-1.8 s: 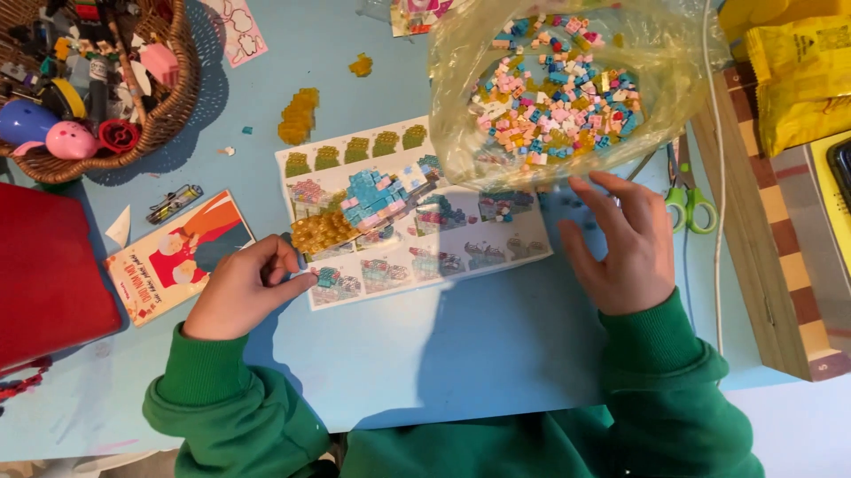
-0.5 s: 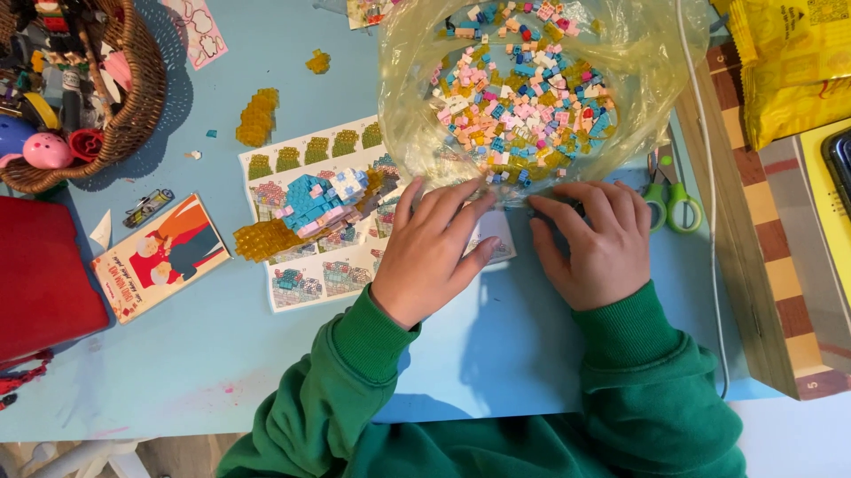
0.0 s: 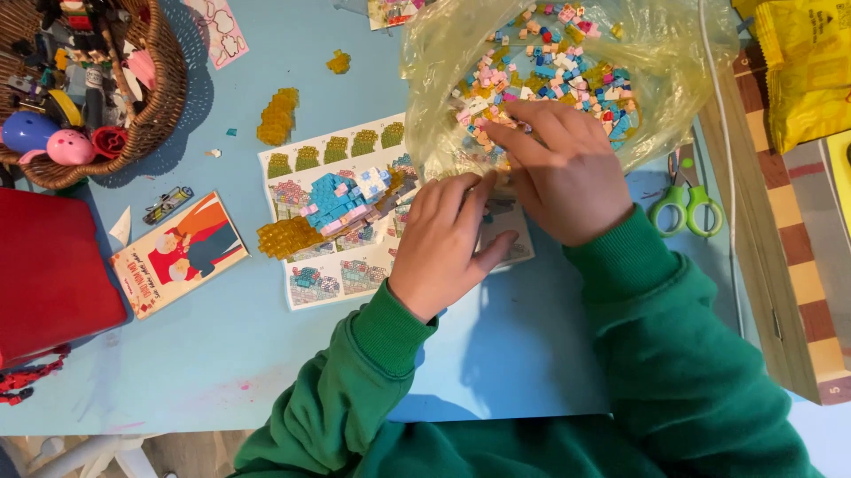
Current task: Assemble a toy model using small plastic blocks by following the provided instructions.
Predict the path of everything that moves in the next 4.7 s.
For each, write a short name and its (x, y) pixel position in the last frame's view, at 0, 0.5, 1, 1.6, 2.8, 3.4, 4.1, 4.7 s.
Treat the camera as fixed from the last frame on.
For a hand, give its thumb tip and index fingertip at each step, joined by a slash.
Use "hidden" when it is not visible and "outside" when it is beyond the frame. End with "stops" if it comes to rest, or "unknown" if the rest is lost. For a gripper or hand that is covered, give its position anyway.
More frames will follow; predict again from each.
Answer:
yellow plastic bag of small blocks: (552, 86) (534, 87) (525, 79) (537, 84) (539, 93) (537, 92) (545, 76) (557, 70)
left hand: (513, 232)/(493, 176) (487, 178)/(472, 123) (449, 108)/(424, 40) (448, 91)/(447, 32) (452, 96)/(460, 88) (456, 96)/(463, 79) (575, 148)/(585, 110) (493, 113)/(510, 84)
right hand: (518, 154)/(495, 137) (562, 80)/(550, 50) (512, 101)/(504, 90) (632, 71)/(612, 40) (619, 88)/(615, 40) (607, 87)/(582, 79) (641, 58)/(620, 31) (642, 59)/(615, 32)

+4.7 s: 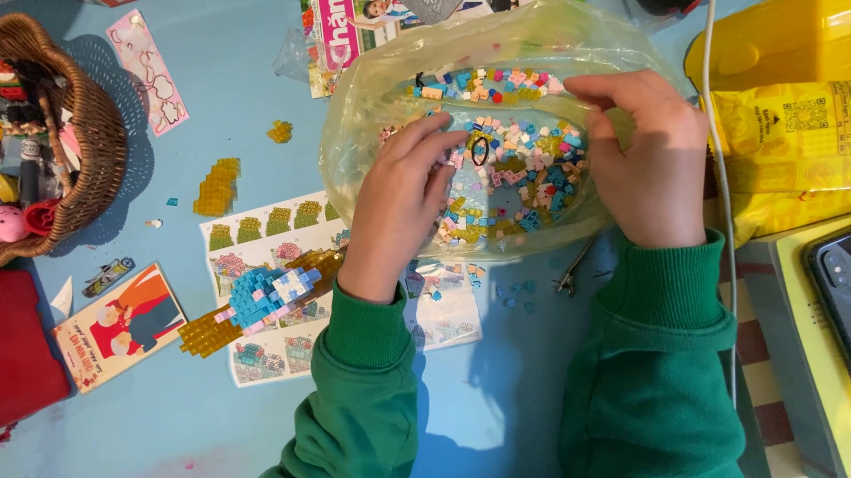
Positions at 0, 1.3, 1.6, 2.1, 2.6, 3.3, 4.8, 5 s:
yellow plastic bag of small blocks: (503, 135) (488, 128) (488, 125) (487, 121) (492, 114) (488, 128) (489, 140) (489, 140)
left hand: (448, 166)/(465, 135) (513, 172)/(536, 138) (530, 190)/(536, 163) (537, 215)/(525, 187) (563, 288)/(566, 270) (575, 315)/(588, 257) (473, 288)/(452, 244) (464, 291)/(450, 253)
right hand: (603, 113)/(573, 85) (583, 168)/(573, 141) (610, 186)/(580, 151) (589, 195)/(578, 182) (595, 120)/(625, 68) (596, 79)/(602, 82) (551, 111)/(529, 104) (486, 139)/(469, 139)

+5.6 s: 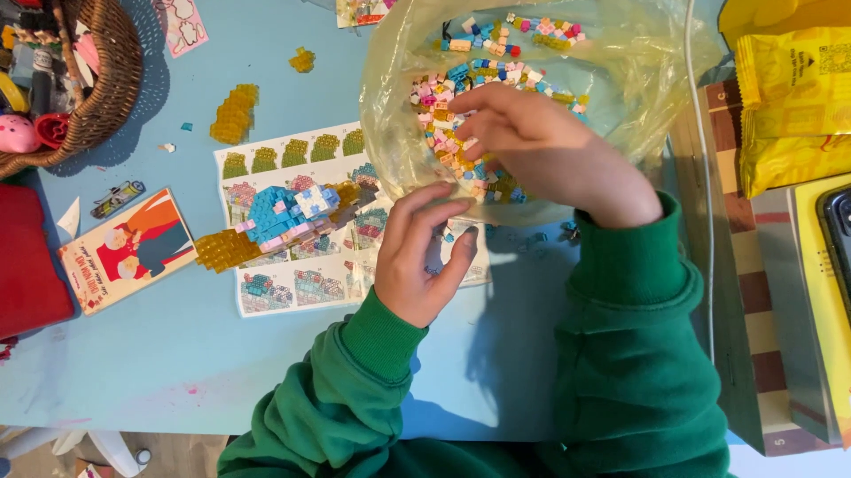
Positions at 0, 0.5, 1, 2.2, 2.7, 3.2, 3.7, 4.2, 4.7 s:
yellow plastic bag of small blocks: (521, 96) (521, 96) (521, 96) (499, 96) (499, 99) (498, 99) (499, 101) (498, 103) (500, 93)
left hand: (467, 233)/(464, 204) (434, 239)/(429, 232) (433, 225)/(365, 180) (398, 163)/(363, 116) (397, 173)/(352, 128) (393, 164)/(359, 125) (392, 171)/(362, 127) stops
right hand: (482, 119)/(452, 108) (543, 84)/(516, 70) (474, 119)/(447, 130) (457, 129)/(446, 138) (458, 135)/(450, 148) (447, 103)/(415, 85) (463, 110)/(422, 94) (477, 103)/(443, 92) (443, 98)/(433, 93)

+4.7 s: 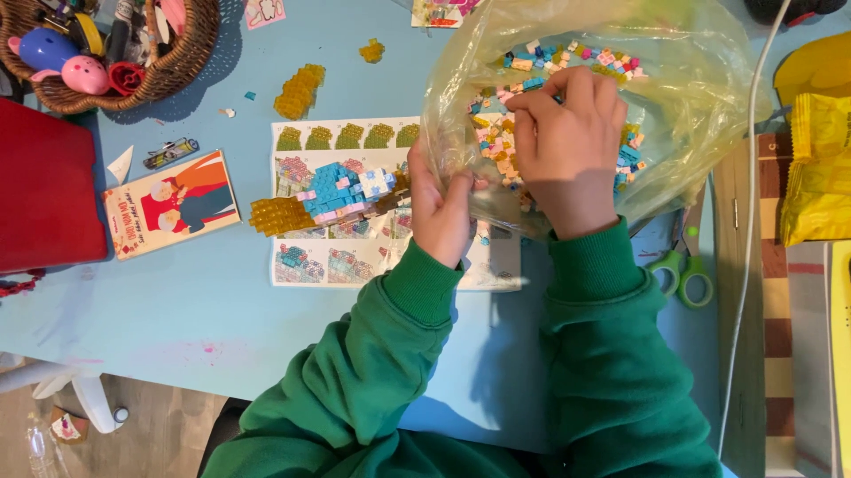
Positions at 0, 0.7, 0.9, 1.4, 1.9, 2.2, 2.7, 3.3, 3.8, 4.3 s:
yellow plastic bag of small blocks: (580, 113) (585, 114) (589, 112) (588, 117) (586, 115) (578, 111) (575, 108) (592, 113) (596, 138) (596, 138)
left hand: (464, 171)/(436, 124) (474, 166)/(446, 118) (493, 151)/(456, 115) (476, 147)/(449, 113) (460, 143)/(442, 111) (453, 138)/(442, 110) (451, 144)/(435, 117) (484, 168)/(443, 123) (537, 248)/(543, 184) (503, 181)/(519, 134)
right hand: (529, 109)/(517, 103) (533, 94)/(501, 83) (556, 75)/(504, 58) (560, 94)/(513, 79) (557, 101)/(519, 109) (515, 91)/(487, 69) (535, 87)/(501, 82) (536, 165)/(531, 136) (533, 182)/(531, 138) (574, 150)/(580, 120)

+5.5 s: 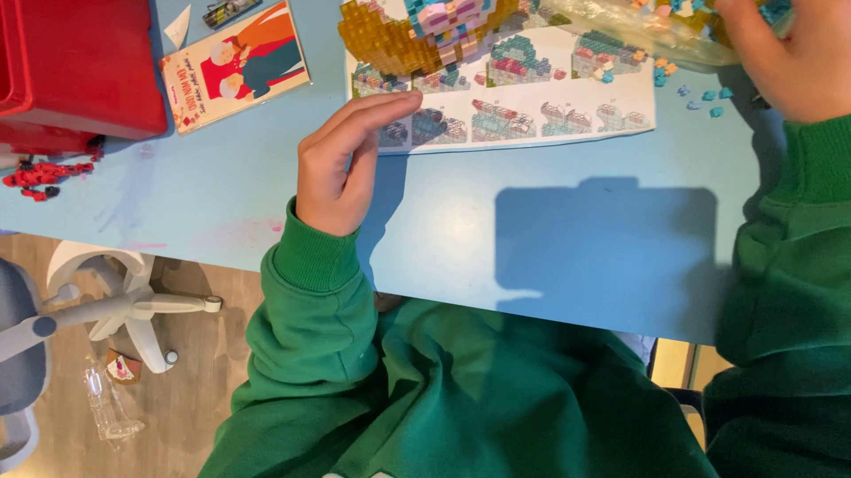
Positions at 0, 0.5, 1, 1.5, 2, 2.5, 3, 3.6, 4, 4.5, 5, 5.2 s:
yellow plastic bag of small blocks: (678, 20) (678, 20) (678, 20) (678, 20) (678, 20) (678, 20) (678, 20) outside outside stops
blue, pink and gold block model: (432, 29) (432, 29) (432, 29) (432, 29) (432, 29) (444, 95) (446, 84) (402, 64) (357, 49) (366, 49) (394, 65) (411, 71)
left hand: (361, 136)/(410, 106) (364, 18)/outside (380, 58)/(431, 51) (285, 196)/(311, 179) (351, 200)/(372, 184) (405, 142)/(356, 52) (410, 128)/(393, 83) (375, 110)/(355, 73) (341, 102)/(315, 68) (345, 103)/(318, 68) (367, 114)/(346, 77) (378, 119)/(356, 77)

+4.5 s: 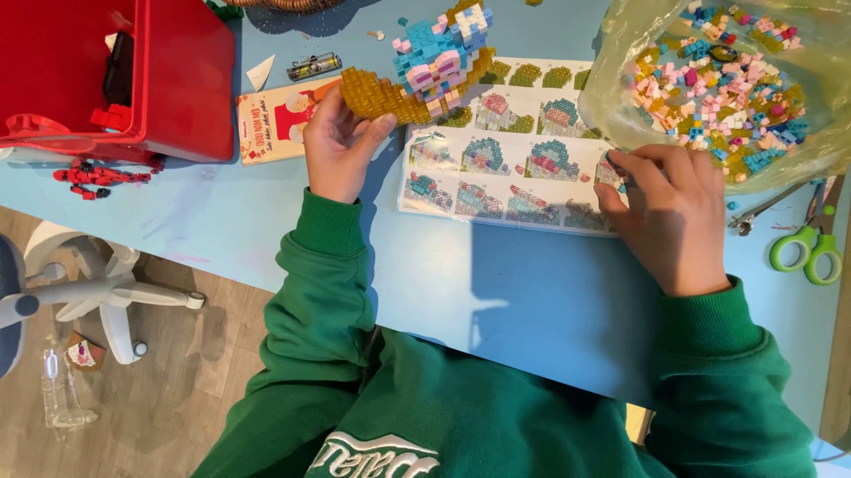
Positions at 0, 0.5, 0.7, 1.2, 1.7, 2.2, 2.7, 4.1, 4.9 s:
blue, pink and gold block model: (425, 73) (447, 91) (461, 99) (474, 107) (469, 102) (467, 97) (410, 96) stops
left hand: (391, 118)/(371, 81) (409, 131)/(394, 94) (417, 137)/(402, 95) (432, 144)/(418, 102) (429, 135)/(414, 96) (430, 130)/(416, 90) (404, 131)/(365, 65) (597, 226)/(615, 166) (614, 219)/(627, 166)
right hand: (605, 185)/(617, 157) (604, 183)/(599, 167) (606, 184)/(595, 170) (660, 168)/(634, 150) (736, 150)/(713, 130) outside (830, 144)/outside (679, 130)/(706, 95) (731, 111)/(740, 109)

